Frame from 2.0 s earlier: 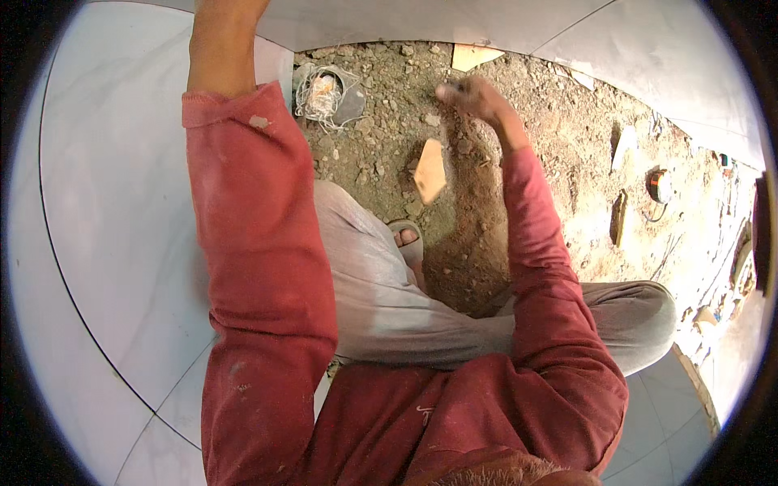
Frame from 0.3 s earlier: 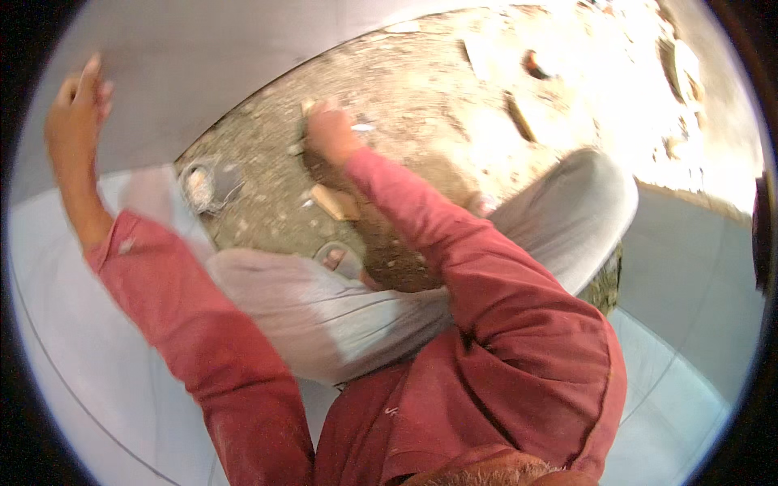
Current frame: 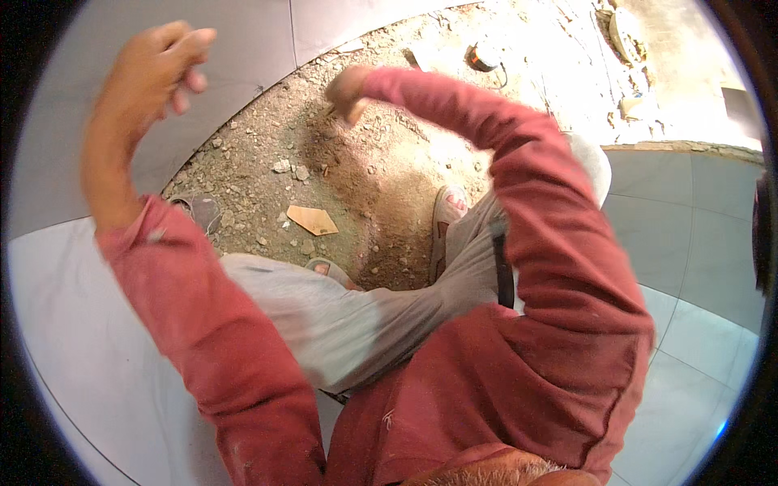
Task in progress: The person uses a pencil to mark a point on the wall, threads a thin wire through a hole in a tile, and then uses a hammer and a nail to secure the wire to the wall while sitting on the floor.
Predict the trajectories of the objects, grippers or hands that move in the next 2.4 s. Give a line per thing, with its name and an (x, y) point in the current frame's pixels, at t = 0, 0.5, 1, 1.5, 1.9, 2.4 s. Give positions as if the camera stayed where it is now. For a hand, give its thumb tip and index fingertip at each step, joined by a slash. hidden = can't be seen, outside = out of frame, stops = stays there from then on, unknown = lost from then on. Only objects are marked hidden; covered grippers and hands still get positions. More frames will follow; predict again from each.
pale triangular tile shard: (337, 111) (462, 51) (519, 13) (508, 16) stops
left hand: (211, 32)/(195, 63) (266, 69)/(257, 79) (376, 47)/(365, 49) (489, 69)/(475, 62) (513, 70)/(506, 74) (530, 50)/(527, 51)
right hand: (352, 119)/(356, 109) (464, 62)/(474, 61) (526, 20)/(532, 17) (537, 47)/(523, 51) (538, 54)/(527, 55) (551, 59)/(548, 49)

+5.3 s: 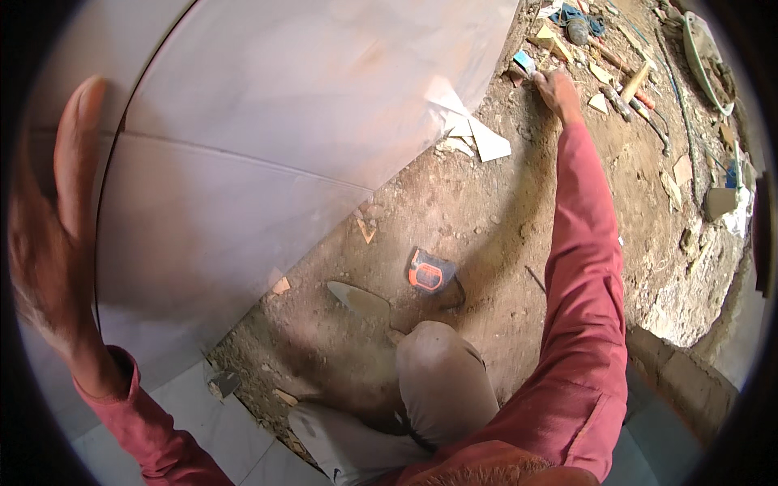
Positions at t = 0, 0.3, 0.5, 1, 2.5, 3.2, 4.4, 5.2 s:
yellow string: hidden (547, 131) (504, 284) (307, 463) outside (326, 427) (348, 373) (301, 468)
thin metal rod: (536, 278) (536, 278) (536, 278) (536, 278) (536, 278) (536, 278) (536, 278) (367, 389)
right hand: (536, 76)/(542, 79) (546, 200)/(537, 178) (457, 349)/(445, 331) (301, 463)/(296, 439) (239, 485)/(232, 474) (337, 228)/(326, 191) (652, 117)/(653, 111) (547, 314)/(549, 292)

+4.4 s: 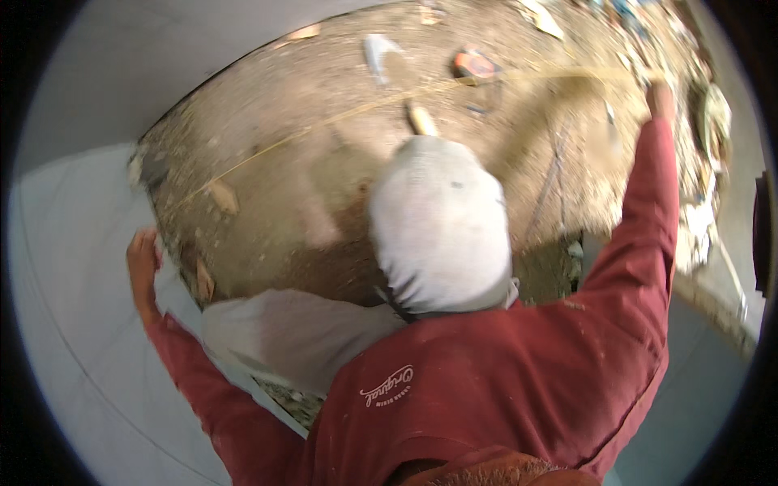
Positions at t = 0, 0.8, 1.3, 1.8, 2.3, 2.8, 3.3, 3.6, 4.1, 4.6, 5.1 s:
yellow string: (365, 108) (256, 197) (141, 230) (131, 279) (106, 266) (119, 278) (94, 306) (94, 306) (87, 315) (92, 292) (90, 281)
thin metal rod: (559, 170) (380, 209) (103, 294) (101, 334) (81, 323) (75, 316) (80, 336) (79, 330) (81, 333) (66, 334) (74, 326)
left hand: (148, 228)/(155, 240) (86, 220)/(100, 225) (89, 246)/(87, 244) (98, 288)/(96, 291) (101, 281)/(118, 272) (103, 284)/(109, 265) (91, 318)/(91, 301) (89, 319)/(89, 303) (88, 326)/(88, 311) (91, 306)/(89, 290) (93, 295)/(93, 278)
right hand: (654, 83)/(655, 83) (556, 156)/(554, 146) (158, 237)/(158, 198) (133, 285)/(135, 266) (103, 270)/(107, 250) (87, 264)/(93, 238) (84, 263)/(79, 253) (84, 258)/(79, 248) (86, 260)/(80, 253) (87, 297)/(86, 277) (88, 287)/(87, 267)

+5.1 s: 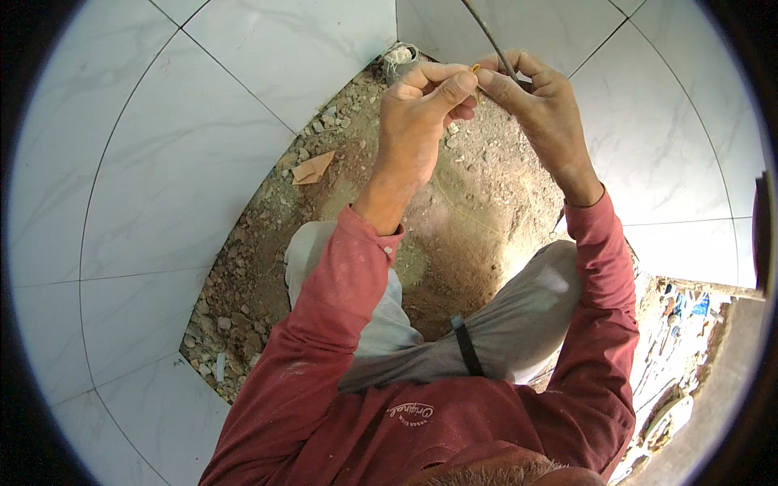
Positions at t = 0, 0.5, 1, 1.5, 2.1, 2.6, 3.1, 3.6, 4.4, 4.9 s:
yellow string: (475, 75) (467, 80) (447, 88) (382, 56) (388, 48) (381, 47) (388, 53) (393, 46) (463, 104) (481, 81)
thin metal rod: (511, 70) (484, 73) (484, 62) (483, 69) (495, 72) (497, 69) (501, 65) (502, 62) (535, 71) (510, 76)
left hand: (466, 79)/(464, 75) (466, 78)/(465, 78) (435, 63)/(438, 68) (361, 40)/(362, 40) (359, 37)/(357, 33) (348, 34)/(360, 26) (359, 34)/(365, 30) (365, 34)/(366, 27) (467, 77)/(463, 76) (475, 84)/(473, 83)
right hand: (484, 77)/(481, 72) (480, 85)/(487, 83) (489, 74)/(493, 73) (493, 79)/(493, 69) (495, 78)/(499, 70) (501, 74)/(503, 66) (506, 73)/(510, 65) (510, 69)/(512, 63) (486, 80)/(481, 75) (491, 83)/(500, 89)

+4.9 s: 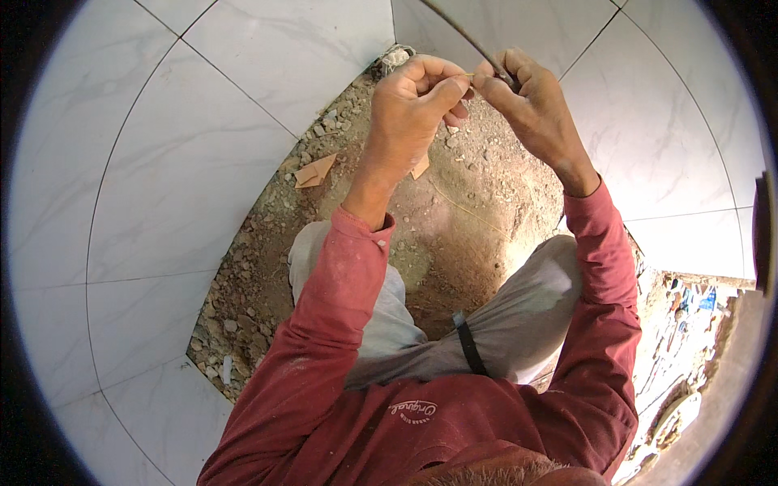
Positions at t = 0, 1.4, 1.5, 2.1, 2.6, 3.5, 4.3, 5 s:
yellow string: (472, 78) (372, 67) (378, 63) (368, 59) (363, 63) (379, 33) (433, 104) (462, 218)
thin metal rod: (501, 72) (499, 61) (499, 61) (490, 82) (489, 81) (491, 82) (469, 89) (456, 53)
left hand: (465, 81)/(464, 80) (366, 38)/(367, 33) (367, 38)/(367, 33) (355, 38)/(359, 33) (349, 39)/(356, 34) (378, 40)/(385, 38) (441, 65)/(446, 78) (344, 45)/(372, 42)
right hand: (482, 79)/(492, 85) (494, 69)/(492, 54) (494, 69)/(492, 53) (475, 81)/(476, 76) (473, 83)/(476, 77) (472, 82)/(474, 81) (457, 92)/(462, 93) (533, 71)/(527, 58)

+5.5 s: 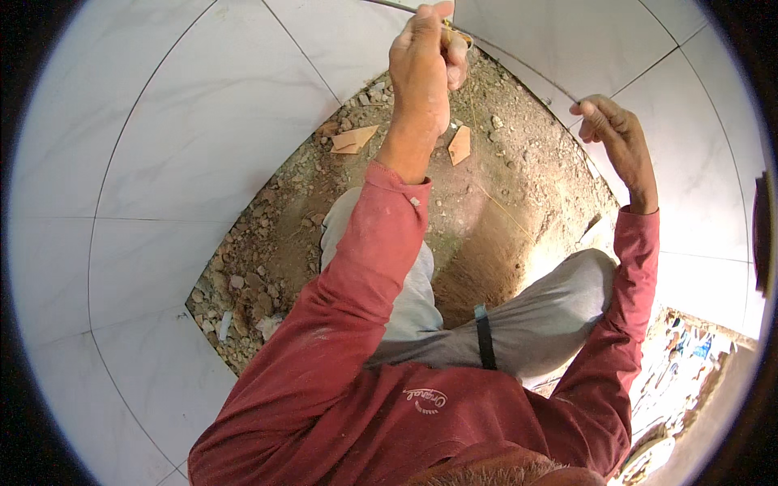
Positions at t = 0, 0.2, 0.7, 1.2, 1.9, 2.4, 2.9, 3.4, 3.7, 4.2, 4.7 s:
yellow string: (496, 204) (484, 183) (481, 174) (478, 168) (611, 340) (617, 326) (547, 208) (603, 334) (579, 342) (538, 292) (588, 304)
thin metal rod: (480, 40) (469, 40) (475, 37) (468, 50) (589, 188) (578, 148) (560, 102) (540, 37) (520, 38) (371, 14) (496, 119)
left hand: (429, 6)/(455, 11) (413, 3)/(434, 6) (459, 16)/(469, 27) (424, 10)/(420, 6) (581, 153)/(572, 143) (592, 38)/(578, 40) (576, 43)/(564, 53) outside outside outside (515, 53)/(488, 63)
right hand: (583, 108)/(578, 118) (564, 116)/(570, 116) (556, 106)/(559, 108) (530, 131)/(521, 121) (600, 253)/(592, 248) (558, 333)/(569, 328) (558, 375)/(565, 371) (609, 352)/(612, 351) (627, 385)/(634, 385) (632, 392)/(635, 393) (645, 378)/(658, 375)

